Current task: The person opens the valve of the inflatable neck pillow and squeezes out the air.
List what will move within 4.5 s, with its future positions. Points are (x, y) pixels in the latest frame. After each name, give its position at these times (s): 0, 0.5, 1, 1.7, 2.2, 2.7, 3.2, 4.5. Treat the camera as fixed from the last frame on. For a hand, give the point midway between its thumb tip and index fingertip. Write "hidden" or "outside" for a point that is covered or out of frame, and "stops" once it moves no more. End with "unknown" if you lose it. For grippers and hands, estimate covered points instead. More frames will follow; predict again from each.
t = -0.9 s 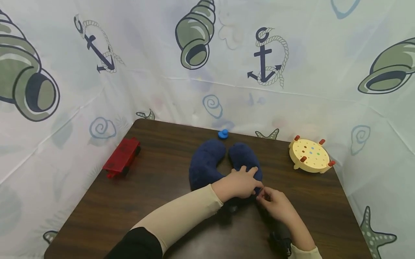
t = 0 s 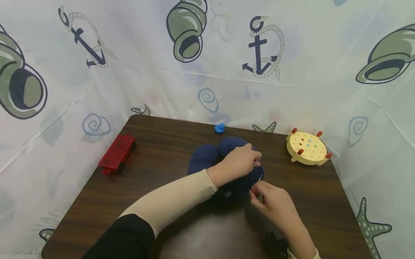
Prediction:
left hand: (252, 164) (248, 180) (251, 172) (241, 177) (237, 175) (239, 182) (237, 184) (218, 186)
right hand: (246, 195) (242, 201) (226, 208) (222, 204) (245, 184) (246, 183) (250, 182) (229, 189)

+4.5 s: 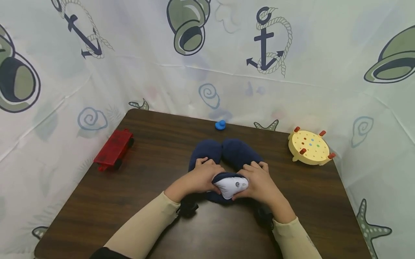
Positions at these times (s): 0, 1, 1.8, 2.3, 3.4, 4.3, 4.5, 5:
left hand: (218, 186) (217, 185) (213, 187) (212, 178) (208, 186) (206, 181) (204, 173) (206, 178)
right hand: (230, 189) (228, 189) (220, 189) (222, 185) (217, 190) (220, 185) (215, 187) (219, 183)

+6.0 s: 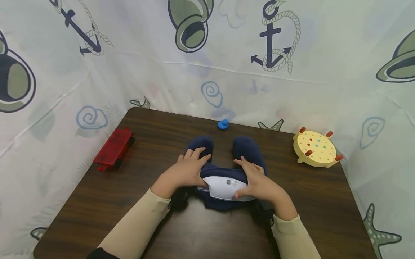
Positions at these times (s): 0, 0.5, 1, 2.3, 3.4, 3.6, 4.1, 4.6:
navy blue inflatable neck pillow: (226, 175) (223, 176) (226, 171) (227, 169) (227, 168) (228, 167) (231, 169) (232, 167)
left hand: (206, 170) (197, 170) (200, 161) (197, 156) (199, 158) (199, 158) (203, 160) (207, 161)
right hand: (227, 178) (234, 177) (239, 177) (244, 162) (244, 163) (244, 162) stops

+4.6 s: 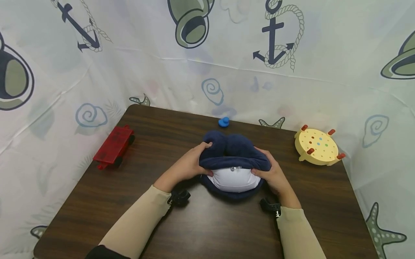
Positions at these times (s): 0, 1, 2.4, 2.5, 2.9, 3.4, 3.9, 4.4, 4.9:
left hand: (208, 159) (208, 157) (209, 153) (209, 154) (206, 158) (208, 165) (207, 172) (206, 165) (212, 155)
right hand: (248, 159) (250, 156) (252, 159) (252, 160) (247, 162) (246, 161) (246, 163) (249, 156) (258, 155)

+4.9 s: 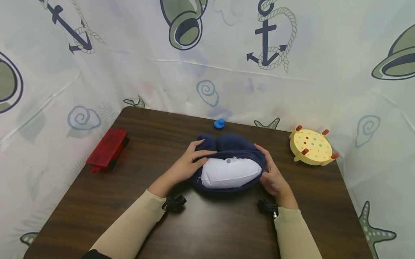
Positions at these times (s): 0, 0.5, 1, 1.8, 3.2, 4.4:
left hand: (207, 157) (210, 178) (208, 175) (208, 179) (205, 175) (205, 168)
right hand: (252, 156) (245, 163) (246, 167) (248, 162) (245, 167) (246, 166)

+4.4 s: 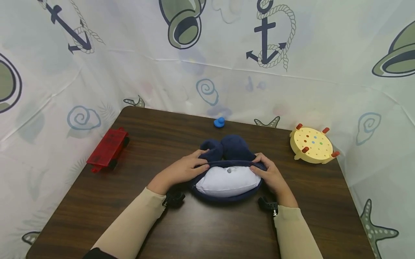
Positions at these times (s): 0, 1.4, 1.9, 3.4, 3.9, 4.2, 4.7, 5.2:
left hand: (205, 167) (204, 175) (203, 173) (210, 175) (185, 147) (204, 169) (209, 164) (207, 170)
right hand: (246, 165) (242, 163) (242, 162) (241, 161) (262, 150) (241, 166) (241, 161) (246, 158)

